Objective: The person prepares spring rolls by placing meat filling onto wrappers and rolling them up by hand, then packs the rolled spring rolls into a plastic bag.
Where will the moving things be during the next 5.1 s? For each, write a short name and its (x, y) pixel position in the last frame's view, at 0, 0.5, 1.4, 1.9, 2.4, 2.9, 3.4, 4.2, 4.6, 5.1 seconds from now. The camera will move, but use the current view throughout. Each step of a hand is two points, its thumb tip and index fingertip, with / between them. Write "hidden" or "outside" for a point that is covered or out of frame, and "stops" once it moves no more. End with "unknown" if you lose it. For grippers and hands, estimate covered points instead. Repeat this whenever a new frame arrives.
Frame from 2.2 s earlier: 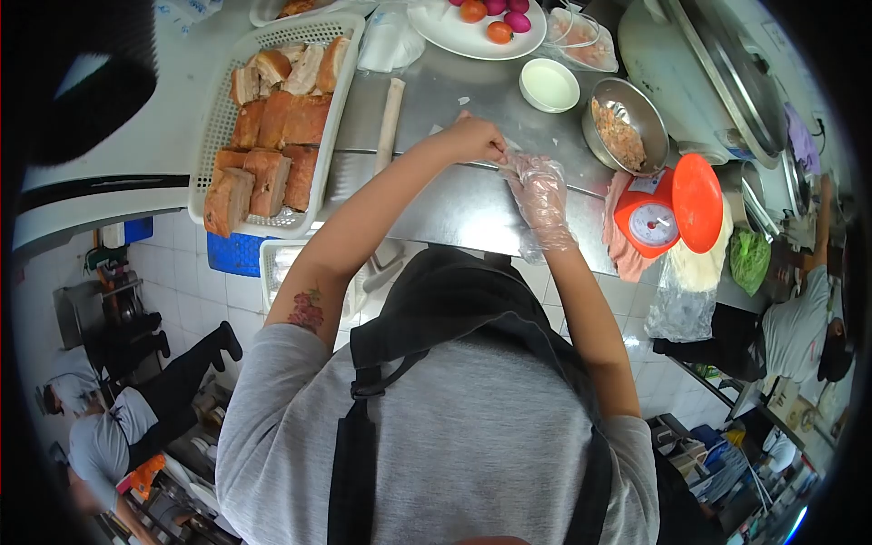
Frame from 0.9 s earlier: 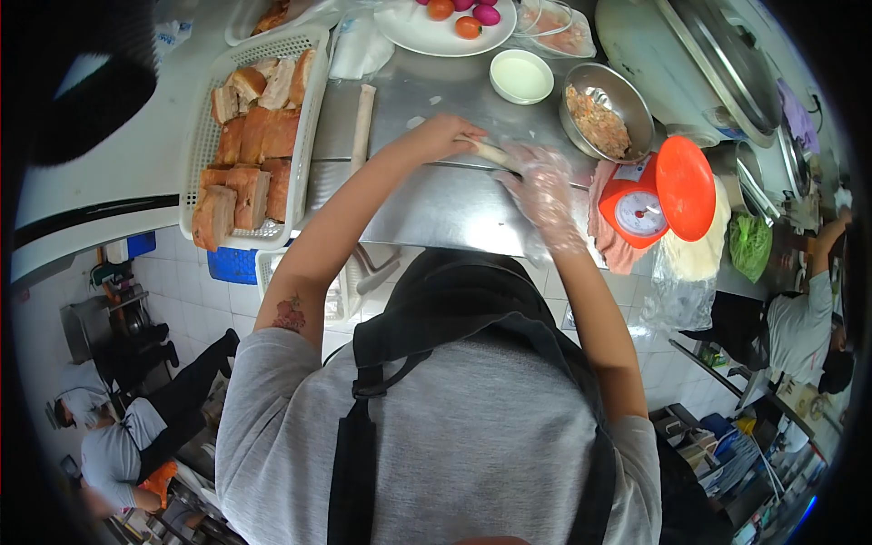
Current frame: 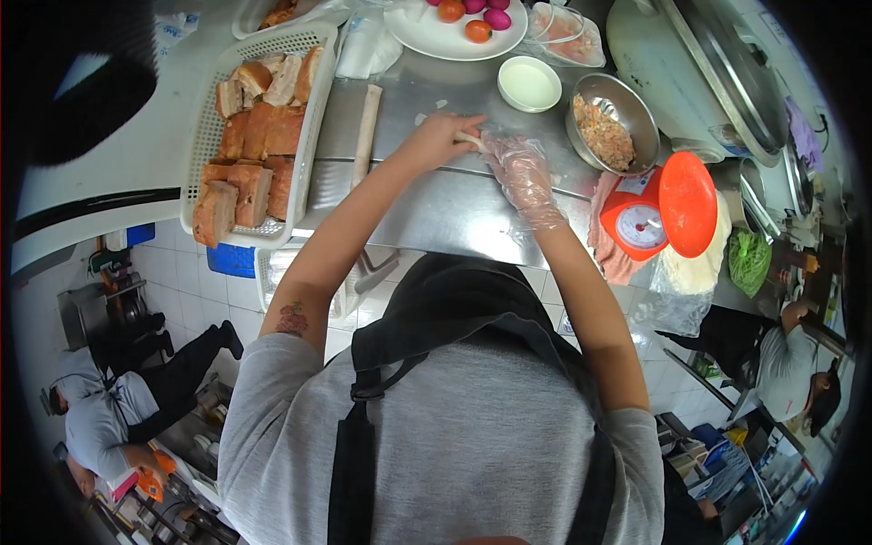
spring roll: (480, 143) (485, 138) (543, 128) (538, 140) (541, 147) (534, 147) (514, 142) (503, 156) (475, 144) (495, 182)
left hand: (474, 147)/(488, 120) (481, 149)/(495, 124) (566, 136)/(570, 118) (570, 135)/(544, 140) (566, 148)/(563, 146) (564, 148)/(554, 154) (546, 149)/(557, 146) (550, 159)/(550, 153) (468, 72)/(447, 98) (482, 166)/(488, 126)
right hand: (487, 156)/(487, 141) (502, 154)/(502, 127) (566, 146)/(571, 118) (511, 183)/(542, 129) (536, 181)/(562, 139) (523, 173)/(546, 131) (519, 174)/(533, 136) (516, 173)/(524, 135) (463, 166)/(483, 140) (504, 201)/(518, 183)

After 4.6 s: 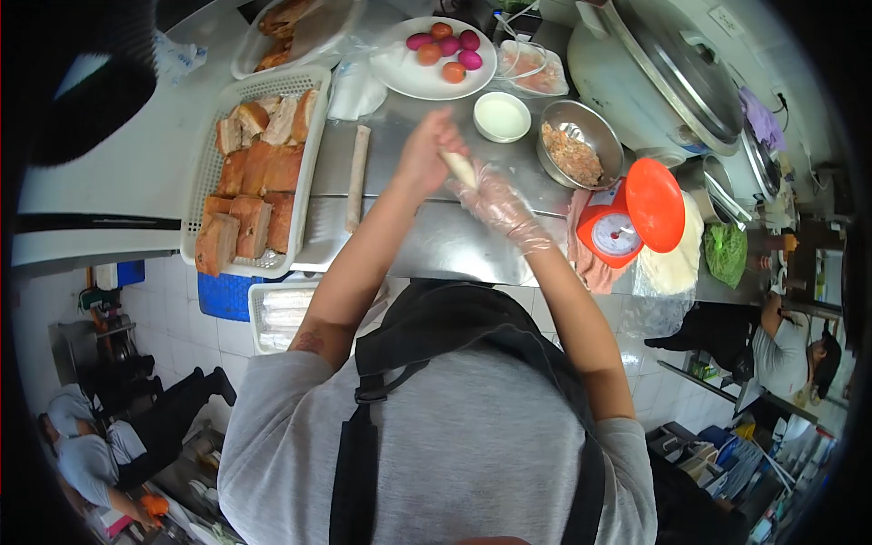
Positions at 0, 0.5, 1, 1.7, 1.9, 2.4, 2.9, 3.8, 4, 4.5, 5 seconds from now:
spring roll: (459, 168) (479, 202) (476, 202) (469, 204) (463, 201) (421, 210) (370, 190) (371, 179) stops
round spring roll wrapper: hidden hidden hidden hidden hidden hidden hidden (681, 247) (682, 248) (719, 273) (589, 252)
left hand: (448, 108)/(432, 132) (465, 192)/(468, 156) (530, 217)/(540, 193) (523, 203)/(519, 195) (514, 197)/(509, 192) (455, 144)/(445, 155) (393, 129)/(390, 110) (661, 274)/(660, 268) (667, 269)/(664, 263) (744, 258)/(743, 251) (524, 181)/(525, 183)
right hand: (449, 192)/(464, 169) (487, 220)/(499, 204) (514, 209)/(521, 199) (506, 210)/(508, 198) (493, 209)/(501, 190) (433, 163)/(436, 137) (361, 255)/(372, 224) (672, 326)/(669, 317) (684, 324)/(682, 316) (701, 286)/(724, 267) (655, 238)/(660, 227)

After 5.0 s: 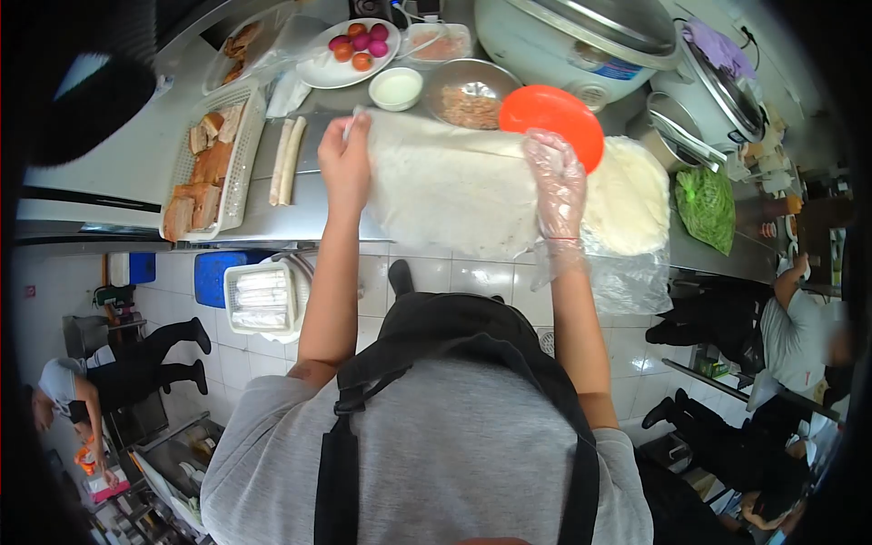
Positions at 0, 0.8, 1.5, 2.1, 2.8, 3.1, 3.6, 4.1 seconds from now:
round spring roll wrapper: (451, 183) (375, 180) stops
portion of meat filling: hidden hidden hidden hidden (482, 73) (470, 54) (555, 123) (556, 124)
left hand: (357, 123)/(364, 126) (335, 150)/(338, 128) (359, 191)/(347, 160) (439, 110)/(434, 96) (438, 112)/(436, 100) (400, 143)/(402, 128) (360, 182)/(376, 172) (358, 199)/(371, 185)
right hand: (524, 150)/(533, 139) (428, 177)/(453, 149) (443, 110)/(455, 80) (451, 115)/(460, 103) (465, 78)/(481, 64) (472, 56)/(478, 43) (537, 125)/(552, 100) (536, 118)/(555, 110)

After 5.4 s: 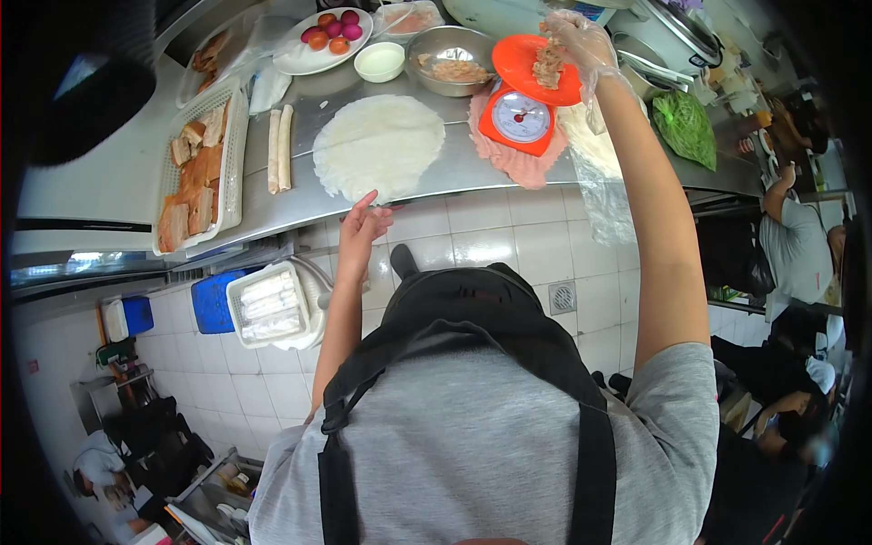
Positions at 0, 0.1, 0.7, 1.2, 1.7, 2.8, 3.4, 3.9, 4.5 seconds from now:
portion of meat filling: (549, 65) (549, 65) (548, 60) (553, 68) (557, 75) (361, 150) (368, 147) (348, 149) (359, 147)
left hand: (376, 210)/(374, 193) (378, 208)/(377, 191) (359, 214)/(357, 199) (340, 206)/(341, 191) (328, 175)/(334, 163) (332, 184)/(333, 168) (343, 149)/(343, 131) (331, 149)/(332, 132) (340, 155)/(341, 138)
right hand: (550, 19)/(550, 20) (554, 20)/(548, 16) (545, 18)/(540, 24) (469, 18)/(464, 12) (546, 51)/(564, 43) (346, 155)/(341, 132) (361, 153)/(362, 135) (336, 148)/(340, 136) (346, 156)/(347, 141)

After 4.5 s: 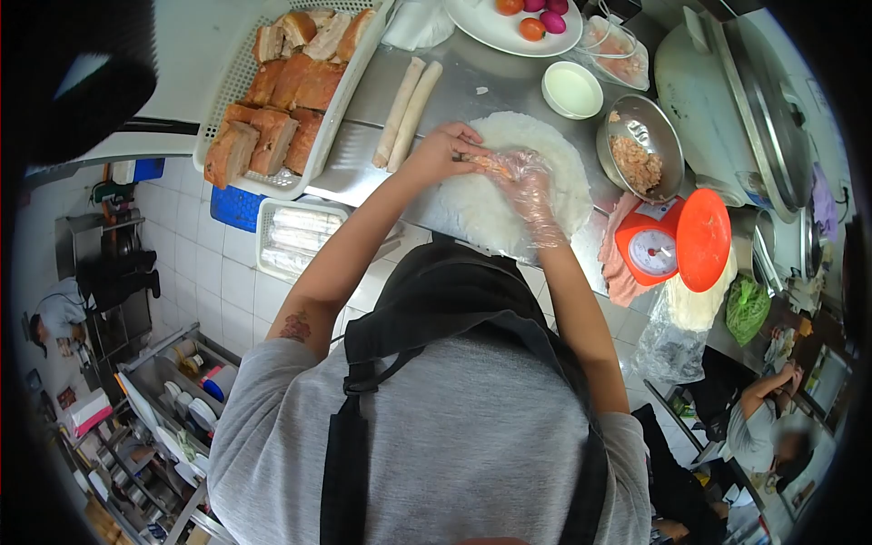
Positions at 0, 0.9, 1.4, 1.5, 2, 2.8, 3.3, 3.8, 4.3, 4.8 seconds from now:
portion of meat filling: (496, 166) (527, 178) (525, 180) (524, 180) (524, 177) (526, 178) (527, 177) (529, 181) (535, 180) (524, 178)
left hand: (477, 173)/(490, 155) (507, 183)/(518, 165) (509, 181)/(516, 173) (506, 181)/(515, 171) (514, 182)/(524, 165) (544, 200)/(554, 185) (540, 195)/(552, 180) (550, 201)/(562, 185) (530, 193)/(539, 177) (510, 186)/(521, 167)
right hand: (482, 175)/(491, 156) (530, 194)/(540, 169) (525, 189)/(542, 167) (515, 186)/(533, 158) (529, 191)/(537, 170) (563, 201)/(575, 179) (555, 198)/(567, 182) (567, 205)/(575, 189) (563, 203)/(571, 180) (526, 188)/(537, 177)

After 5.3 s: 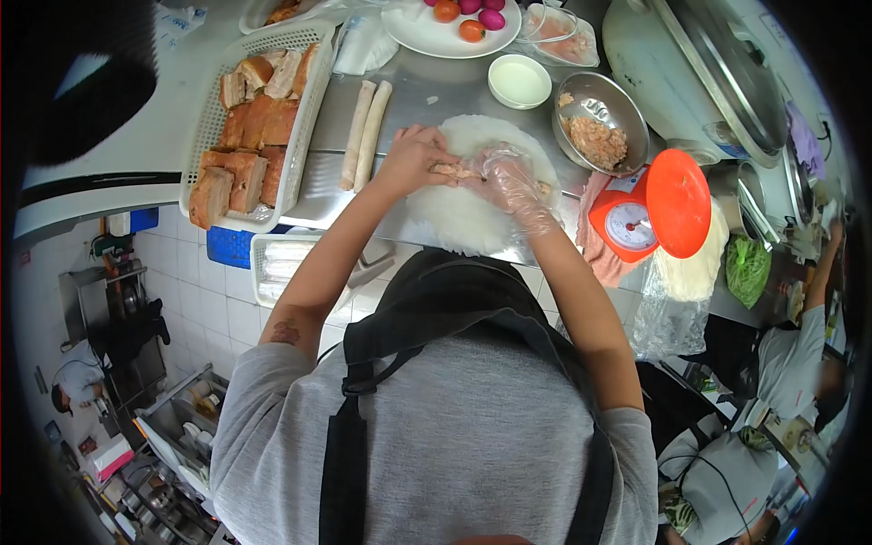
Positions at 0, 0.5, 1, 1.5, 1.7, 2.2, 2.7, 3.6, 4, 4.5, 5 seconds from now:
portion of meat filling: (474, 176) (473, 174) (472, 175) (472, 174) (474, 175) (472, 173) (473, 174) (485, 175) (486, 174) stops
left hand: (451, 185)/(457, 162) (430, 178)/(435, 158) (434, 175)/(441, 160) (429, 172)/(435, 160) (430, 170)/(434, 153) (432, 176)/(436, 156) (413, 171)/(416, 163) (466, 183)/(471, 166) (502, 186)/(507, 173) (522, 196)/(527, 177) (533, 194)/(541, 182)
right hand: (464, 182)/(470, 170) (446, 178)/(460, 166) (451, 175)/(461, 168) (433, 174)/(448, 156) (427, 174)/(441, 160) (448, 180)/(454, 165) (424, 174)/(431, 160) (491, 182)/(495, 170) (515, 190)/(517, 169) (540, 198)/(541, 180) (551, 200)/(552, 183)

